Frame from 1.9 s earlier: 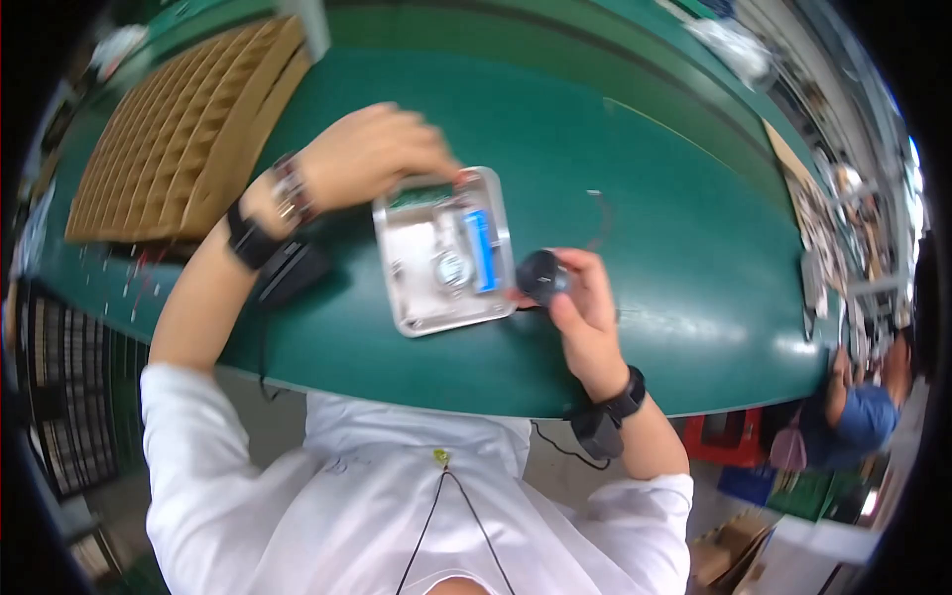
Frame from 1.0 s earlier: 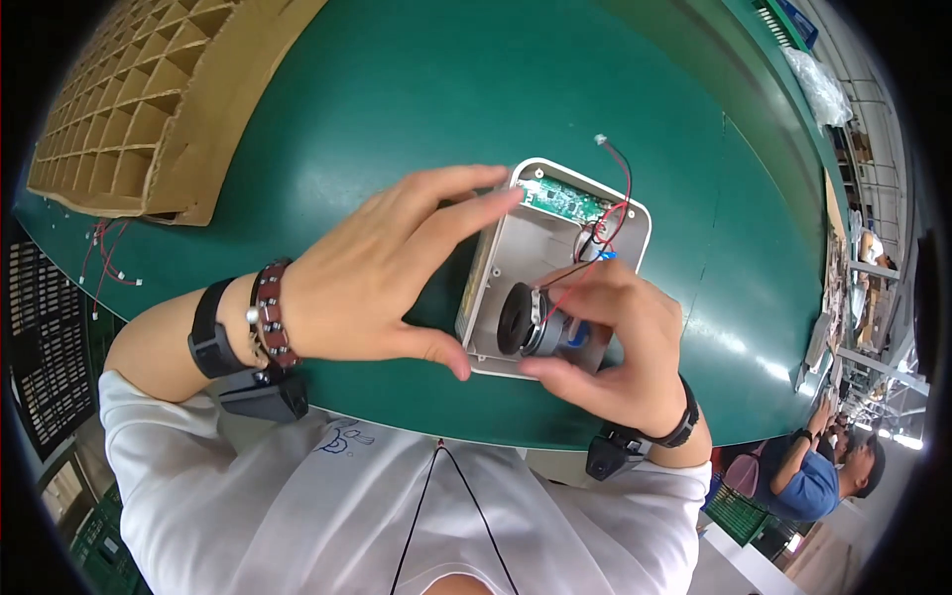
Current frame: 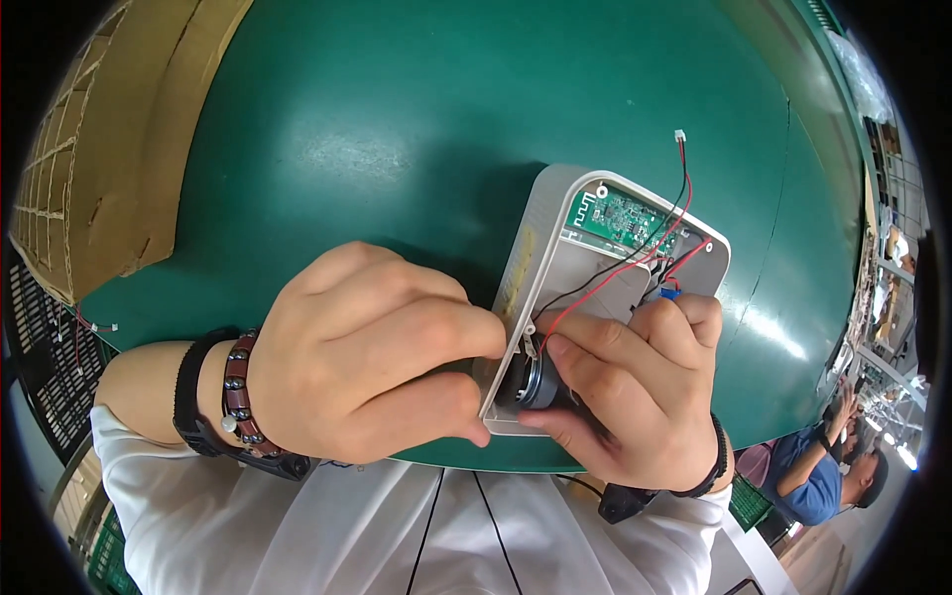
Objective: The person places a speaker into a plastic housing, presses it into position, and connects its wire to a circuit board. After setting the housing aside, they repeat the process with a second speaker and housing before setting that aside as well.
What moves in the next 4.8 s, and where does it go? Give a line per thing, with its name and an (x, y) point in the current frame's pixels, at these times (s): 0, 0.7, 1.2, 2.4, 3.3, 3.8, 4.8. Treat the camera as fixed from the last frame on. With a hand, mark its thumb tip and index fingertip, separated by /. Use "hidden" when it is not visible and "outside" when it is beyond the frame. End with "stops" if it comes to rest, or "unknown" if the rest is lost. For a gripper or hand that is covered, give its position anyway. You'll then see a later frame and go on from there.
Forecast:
left hand: (475, 439)/(452, 393) (486, 432)/(475, 382) (461, 427)/(495, 375) (582, 198)/(595, 122) (589, 259)/(621, 189) (597, 281)/(598, 243) (562, 230)/(595, 192)
right hand: (527, 423)/(568, 358) (535, 417)/(566, 340) (536, 409)/(565, 334) (684, 136)/(683, 109) (703, 227)/(736, 241) (641, 230)/(632, 201) (662, 258)/(662, 265)

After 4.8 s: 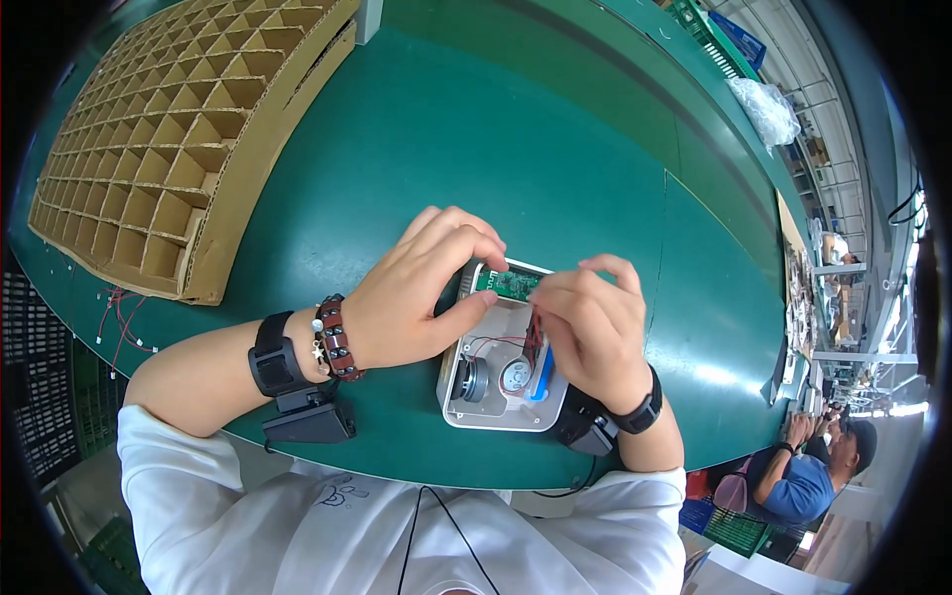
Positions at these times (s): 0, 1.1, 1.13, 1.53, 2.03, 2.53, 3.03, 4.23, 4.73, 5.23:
white plastic housing with circuit board and battery: (506, 347) (506, 372) (505, 372) (505, 368) (501, 338) (721, 312) (789, 354) stops
round black speaker with wire: hidden hidden hidden hidden hidden hidden hidden hidden (178, 8) (475, 298)
left hand: (479, 295)/(495, 266) (470, 310)/(483, 289) (470, 310)/(482, 290) (472, 306)/(481, 291) (468, 271)/(475, 245) (433, 260)/(440, 243) (448, 305)/(457, 298) (65, 120)/(61, 120) unknown
right hand: (551, 304)/(543, 303) (546, 327)/(549, 311) (546, 326)/(549, 310) (544, 336)/(543, 319) (448, 450)/(438, 398) (701, 349)/(713, 334) (471, 243)/(464, 224) (500, 255)/(491, 260) (493, 269)/(494, 236) (508, 310)/(448, 262)

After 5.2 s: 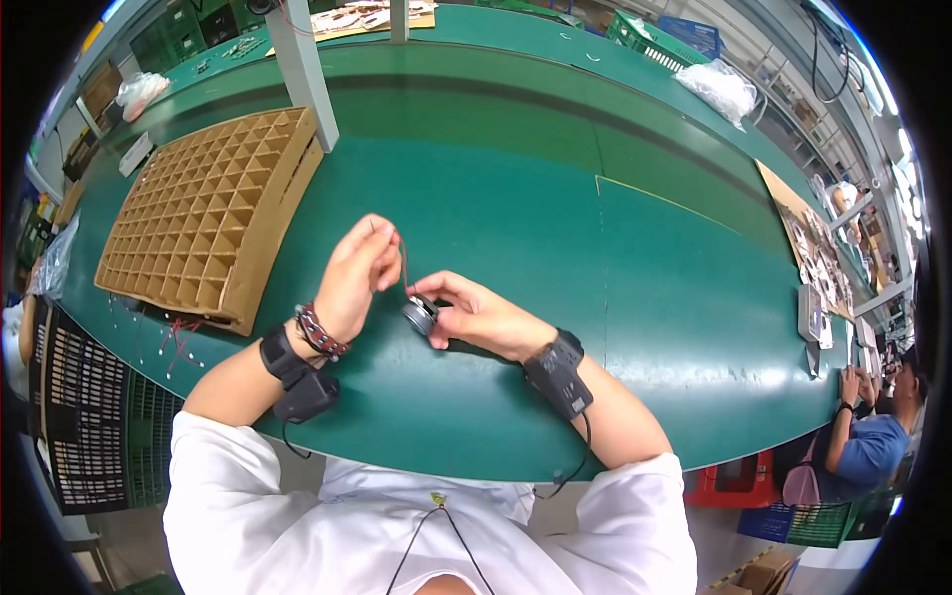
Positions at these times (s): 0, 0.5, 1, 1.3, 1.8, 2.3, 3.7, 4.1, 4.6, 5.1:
round black speaker with wire: (421, 314) (476, 290) (447, 307) (449, 309) (472, 285) (467, 299) (460, 297) (458, 291) (453, 298) (449, 294)
left hand: (385, 226)/(395, 245) (417, 272)/(429, 275) (423, 285)/(427, 281) (407, 251)/(411, 254) (376, 236)/(386, 234) (360, 231)/(371, 229) (375, 232)/(381, 215) (441, 305)/(453, 271) (449, 327)/(456, 280) (445, 322)/(451, 275)
right hand: (440, 315)/(405, 295) (452, 311)/(476, 270) (432, 336)/(446, 290) (438, 335)/(449, 290) (462, 301)/(479, 268) (438, 309)/(453, 277) (444, 314)/(454, 271) (455, 309)/(468, 267) (462, 300)/(470, 269) (460, 301)/(462, 273)

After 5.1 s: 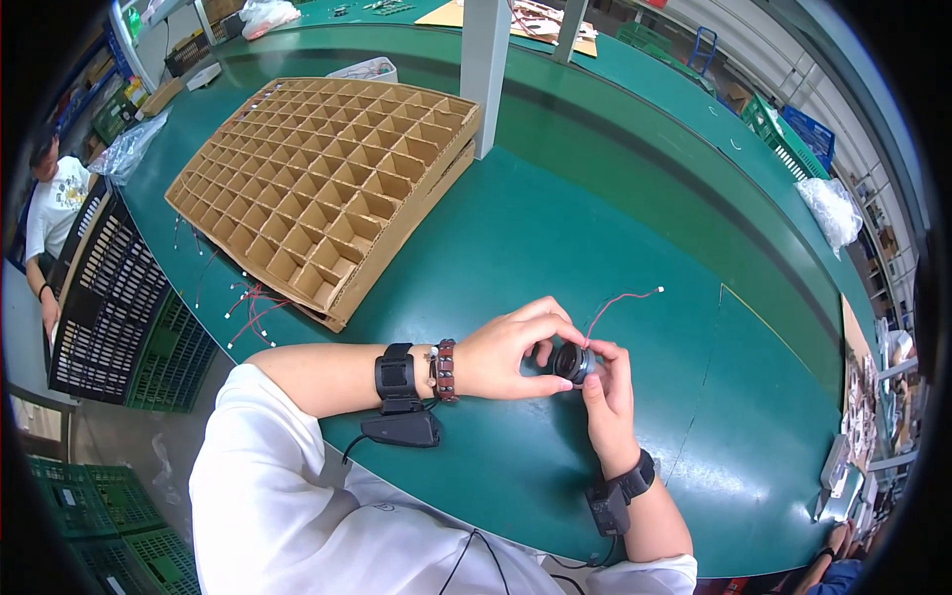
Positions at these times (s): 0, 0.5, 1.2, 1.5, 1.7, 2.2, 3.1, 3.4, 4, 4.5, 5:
white plastic housing with circuit board and battery: (366, 70) (366, 70) (366, 70) (366, 70) (366, 70) (438, 176) (552, 367) (549, 398) (542, 427) (547, 423) (535, 411)
round black speaker with wire: (573, 363) (569, 367) (574, 368) (582, 356) (658, 332) (677, 306) (694, 301) (697, 317) (562, 446) (590, 450) (517, 459)
left hand: (560, 389)/(582, 346) (557, 393)/(575, 350) (559, 392)/(576, 347) (555, 369)/(569, 330) (621, 313)/(624, 283) (454, 96)/(444, 96) (583, 392)/(584, 380) (508, 368)/(494, 335) (481, 460)/(507, 407) (477, 462)/(508, 417) (474, 470)/(507, 431)
right hand: (582, 375)/(589, 345) (574, 374)/(579, 345) (578, 370)/(585, 342) (592, 357)/(590, 340) (676, 332)/(663, 324) (684, 298)/(676, 296) (704, 304)/(696, 303) (708, 322)/(709, 310) (543, 479)/(575, 420) (557, 479)/(598, 439) (504, 482)/(535, 444)

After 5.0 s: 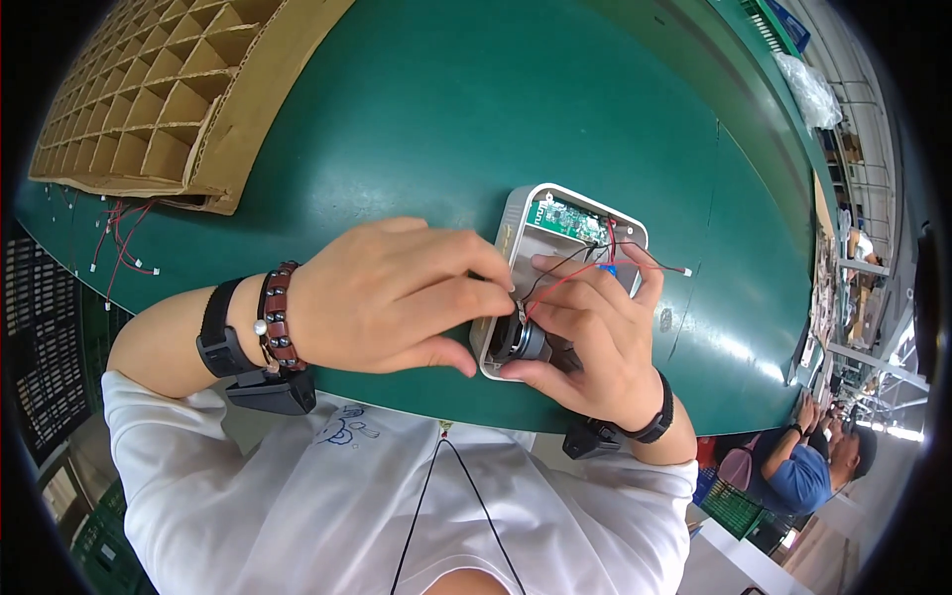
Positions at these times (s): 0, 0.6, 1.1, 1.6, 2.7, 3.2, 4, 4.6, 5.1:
white plastic housing with circuit board and battery: (562, 280) (561, 272) (559, 274) (558, 280) (548, 277) (540, 297) stops
round black speaker with wire: (518, 338) (509, 341) (505, 336) (500, 336) (497, 310) (489, 326) stops
left hand: (461, 363)/(501, 304) (467, 360)/(509, 320) (462, 366)/(473, 307) (449, 358)/(453, 321) (446, 353)/(469, 322) (573, 264)/(580, 234) (546, 245)/(551, 230) (541, 255)/(546, 243) (536, 250)/(543, 242)
right hand: (505, 370)/(539, 314) (506, 378)/(533, 312) (505, 375)/(531, 321) (494, 370)/(521, 316) (539, 346)/(557, 321) (617, 255)/(634, 248) (596, 241)/(623, 226) (581, 250)/(615, 233) (600, 253)/(597, 240)

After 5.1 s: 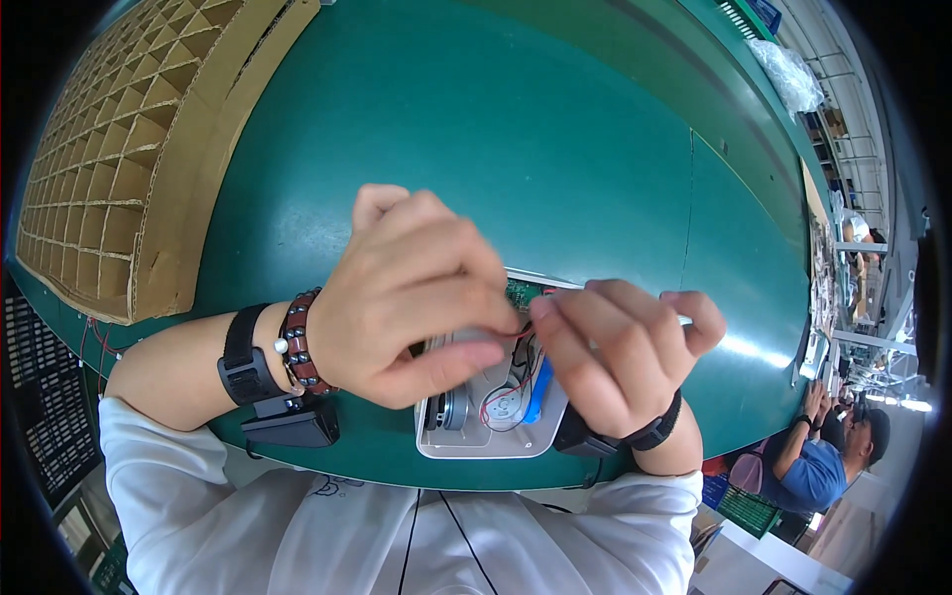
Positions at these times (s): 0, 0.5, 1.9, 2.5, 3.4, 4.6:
white plastic housing with circuit board and battery: (494, 369) (496, 369) (478, 369) (476, 366) (491, 353) outside
left hand: (480, 329)/(485, 320) (466, 279)/(490, 265) (451, 275)/(469, 258) (445, 258)/(463, 239) (466, 259)/(473, 246) (138, 387)/(144, 389)
right hand: (556, 319)/(546, 315) (566, 344)/(561, 321) (551, 330)/(545, 311) (520, 328)/(542, 312) (410, 475)/(410, 402) (455, 4)/outside

